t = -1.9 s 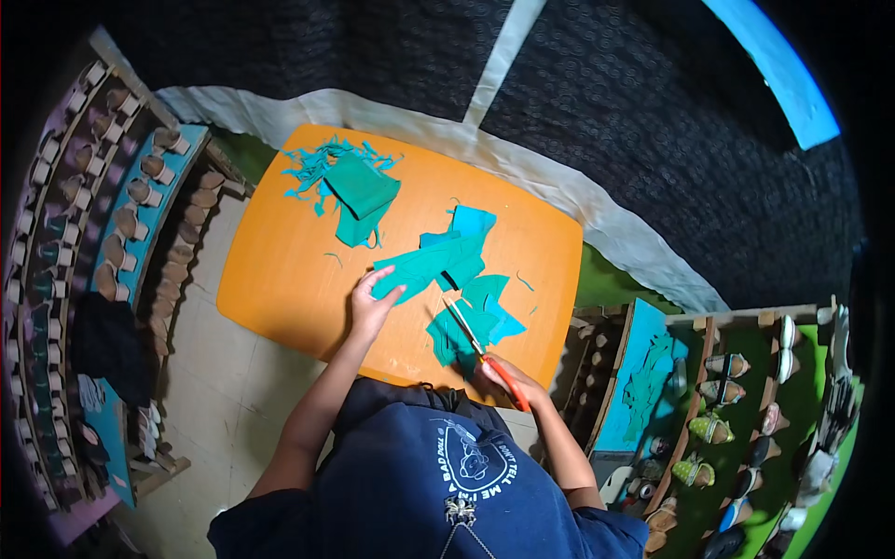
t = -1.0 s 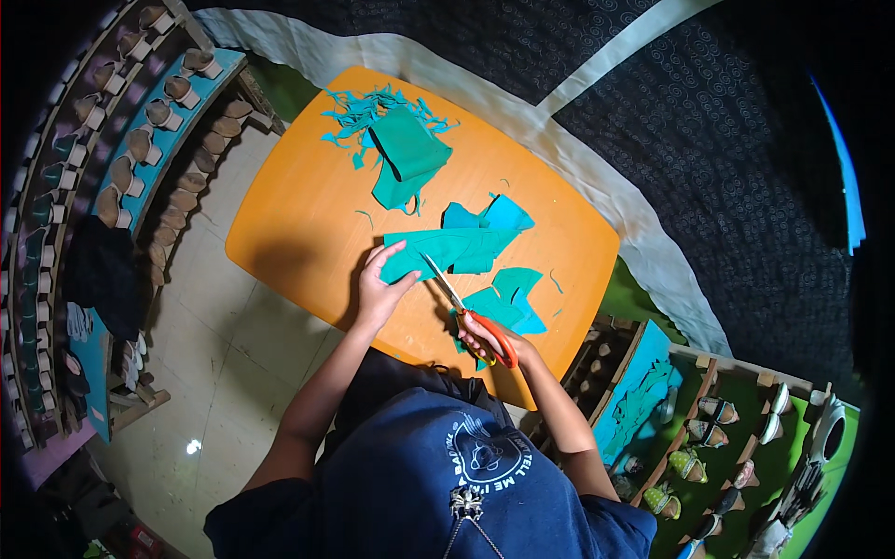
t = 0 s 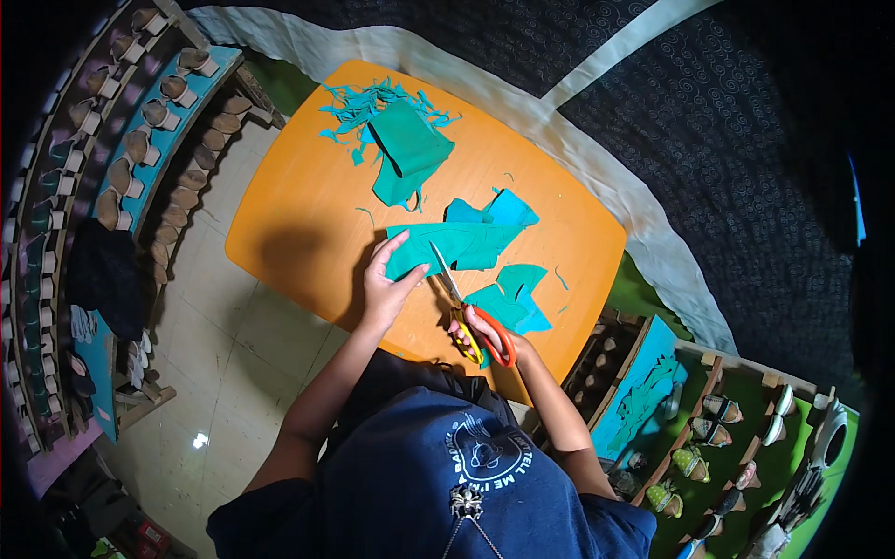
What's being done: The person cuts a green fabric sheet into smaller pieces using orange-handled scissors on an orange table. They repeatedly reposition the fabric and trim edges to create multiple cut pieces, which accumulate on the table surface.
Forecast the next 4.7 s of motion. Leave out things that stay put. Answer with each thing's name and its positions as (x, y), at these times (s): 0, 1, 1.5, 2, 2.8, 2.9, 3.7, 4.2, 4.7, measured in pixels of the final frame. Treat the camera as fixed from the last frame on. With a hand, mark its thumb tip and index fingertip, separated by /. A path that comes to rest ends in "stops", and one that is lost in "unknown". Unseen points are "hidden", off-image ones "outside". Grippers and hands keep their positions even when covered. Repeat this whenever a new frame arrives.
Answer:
left hand: (425, 268)/(410, 235) (423, 265)/(406, 233) (425, 268)/(409, 229) (425, 272)/(415, 229) (430, 277)/(425, 230) (428, 274)/(424, 231) (433, 267)/(401, 216) (421, 257)/(403, 231) (423, 259)/(408, 237)
right hand: (466, 307)/(457, 332) (476, 306)/(476, 334) (479, 307)/(479, 335) (476, 307)/(478, 334) (472, 308)/(473, 334) (471, 307)/(475, 335) (467, 304)/(461, 333) (465, 306)/(457, 337) (459, 301)/(451, 333)

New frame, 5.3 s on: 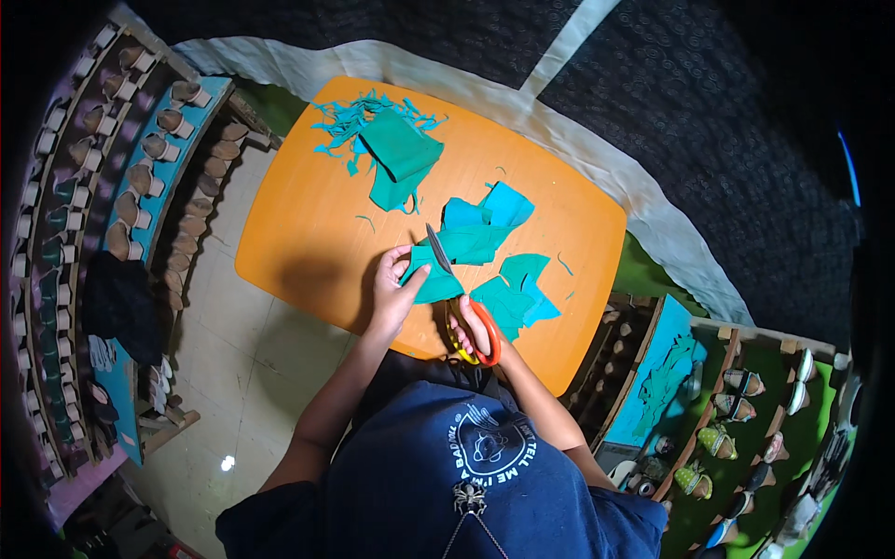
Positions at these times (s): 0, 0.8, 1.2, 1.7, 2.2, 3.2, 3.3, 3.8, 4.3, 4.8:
orange-handled scissors: (461, 296) (541, 333) (514, 333) (527, 331) (513, 335) (448, 342) (445, 340) (441, 336) stops
long green fabric strip: (475, 233) (475, 233) (473, 232) (576, 183) (485, 194) (438, 237) stops
cut green fabric piece: (432, 278) (494, 311) stops
left hand: (427, 266)/(413, 248) (494, 283)/(493, 252) (464, 255)/(476, 221) (616, 127)/(617, 125) (429, 213)/(435, 211) (394, 290)/(395, 267) (391, 287)/(392, 265) (389, 299)/(389, 261) (393, 300)/(389, 263) (397, 299)/(392, 258)
right hand: (464, 294)/(457, 328) (533, 339)/(525, 358) (494, 352)/(515, 341) (508, 350)/(526, 334) (498, 359)/(503, 346) (448, 339)/(445, 366) (446, 339)/(442, 366) (446, 334)/(436, 358) (437, 333)/(436, 358) (438, 338)/(438, 363)

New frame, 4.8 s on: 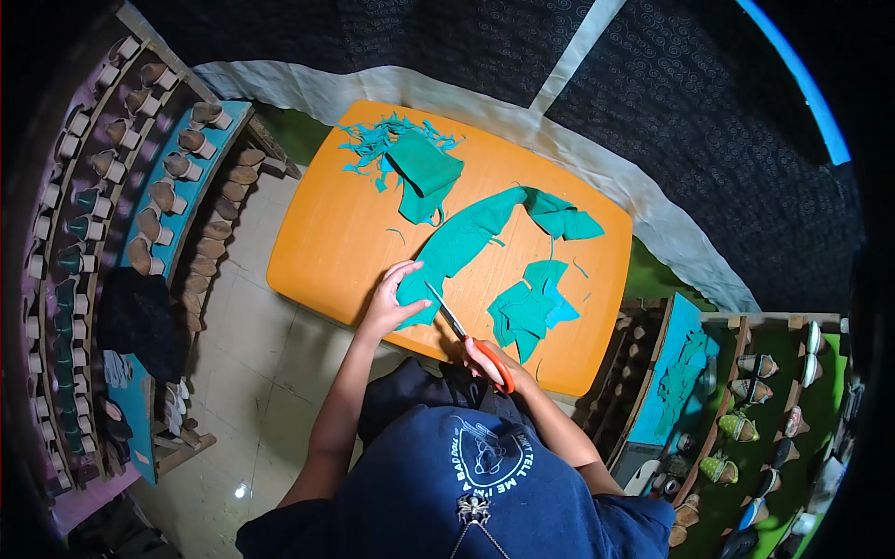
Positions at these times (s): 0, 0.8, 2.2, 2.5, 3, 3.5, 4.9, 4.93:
orange-handled scissors: (467, 338) (464, 339) (458, 328) (459, 327) (461, 316) (458, 316) (518, 311) (525, 314)
cut green fabric piece: hidden hidden hidden hidden hidden (413, 311) (480, 307) (488, 308)
left hand: (428, 304)/(422, 266) (432, 307)/(419, 266) (428, 299)/(415, 264) (426, 299)/(413, 272) (418, 296)/(416, 285) (417, 300)/(415, 285) (477, 312)/(482, 281) (485, 314)/(491, 284)
right hand: (469, 337)/(468, 365) (467, 336)/(464, 368) (463, 324)/(461, 358) (463, 324)/(463, 358) (464, 311)/(467, 341) (464, 310)/(464, 342) (532, 310)/(508, 338) (538, 313)/(513, 341)

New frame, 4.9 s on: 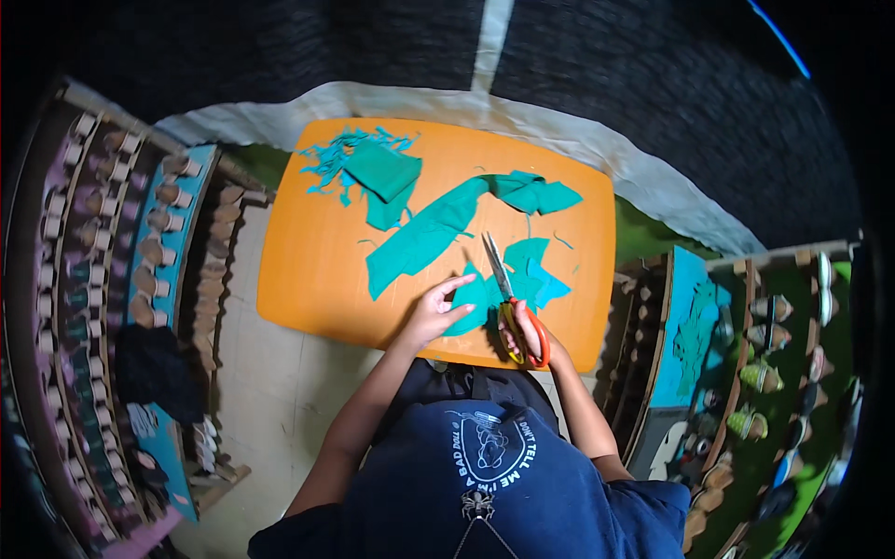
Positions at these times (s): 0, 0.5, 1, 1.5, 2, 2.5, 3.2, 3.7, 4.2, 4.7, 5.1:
orange-handled scissors: (510, 300) (535, 319) (490, 320) (514, 317) (506, 315) (490, 330) (489, 323) (491, 321) (492, 316) (495, 319) (501, 318)
long green fabric strip: (429, 232) (429, 232) (438, 221) (448, 213) (454, 208) (451, 213) (449, 222) (452, 220) (455, 227) (456, 226) (459, 233)
cut green fabric piece: (471, 302) (513, 295) stops
left hand: (470, 308)/(471, 277) (467, 283)/(468, 258) (406, 274)/(397, 243) (444, 284)/(442, 250) (447, 272)/(434, 225) (446, 271)/(431, 212) (448, 283)/(439, 223) (454, 279)/(442, 219) (452, 289)/(448, 224) (453, 291)/(452, 223) (446, 296)/(465, 236)
right hand: (522, 298)/(504, 329) (528, 329)/(527, 343) (478, 342)/(501, 322) (514, 337)/(531, 311) (489, 341)/(507, 330) (487, 340)/(480, 354) (487, 328)/(490, 355) (488, 328)/(497, 357) (491, 324)/(498, 347) (491, 328)/(500, 351) (498, 329)/(512, 348)

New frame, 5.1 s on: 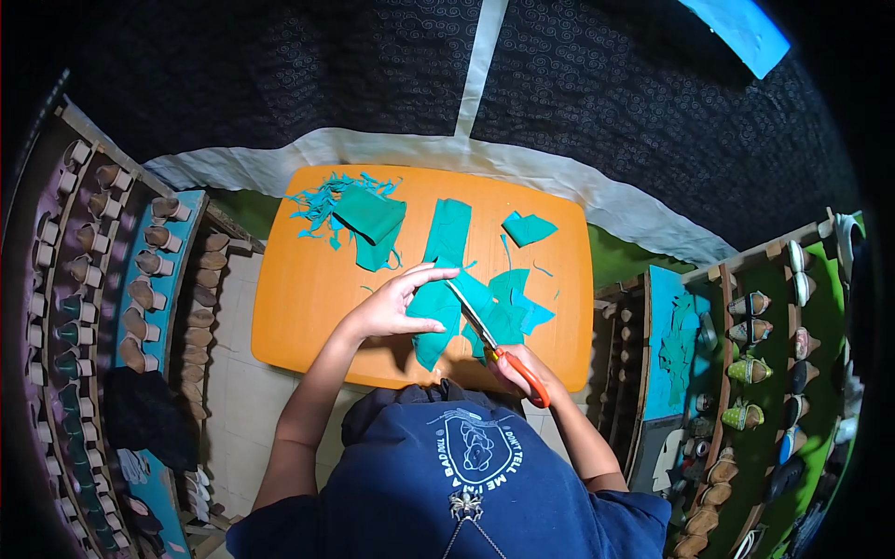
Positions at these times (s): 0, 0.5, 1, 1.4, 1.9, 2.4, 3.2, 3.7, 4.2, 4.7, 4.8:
orange-handled scissors: (494, 348) (496, 361) (494, 363) (489, 364) (485, 363) (480, 359) (488, 345) (538, 356) (515, 355) (505, 351) (500, 352)
long green fabric strip: (446, 273) (448, 271) (453, 269) (454, 269) (458, 272) (460, 272) (465, 259) (465, 259) (462, 273) (436, 273) (439, 272)
cut green fabric piece: hidden hidden hidden hidden hidden (430, 337) (461, 337) (502, 331) (495, 328) stops
left hand: (441, 331)/(455, 274) (434, 336)/(462, 295) (435, 341)/(471, 303) (434, 346)/(474, 312) (440, 351)/(477, 316) (437, 351)/(475, 311) (468, 343)/(497, 281) (519, 329)/(506, 279) (442, 300)/(448, 273) (407, 294)/(393, 268) (421, 306)/(410, 283)
right hand: (492, 358)/(506, 375) (499, 370)/(514, 385) (497, 373)/(510, 389) (494, 375)/(504, 389) (502, 375)/(480, 388) (494, 367)/(474, 385) (505, 352)/(475, 370) (542, 365)/(522, 375) (508, 374)/(528, 359) (502, 368)/(519, 351) (497, 368)/(514, 353)

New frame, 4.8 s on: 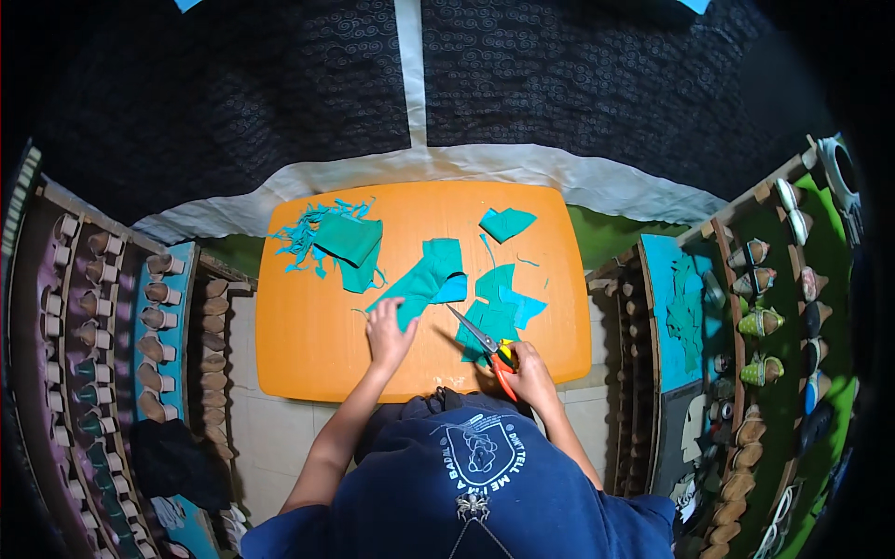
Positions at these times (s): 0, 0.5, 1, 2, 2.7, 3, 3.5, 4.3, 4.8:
orange-handled scissors: (495, 351) (477, 360) (456, 352) (460, 352) (446, 340) stops
left hand: (413, 318)/(398, 298) (395, 329)/(395, 318) (390, 314)/(363, 309) (403, 300)/(395, 293) (408, 316)/(399, 307) (409, 316)/(399, 307) (407, 314)/(398, 307) (406, 311)/(376, 297) (409, 315)/(378, 297)
right hand: (494, 367)/(510, 350) (472, 374)/(491, 374) (452, 359)/(458, 370) (462, 350)/(466, 373) (444, 338)/(451, 360) stops

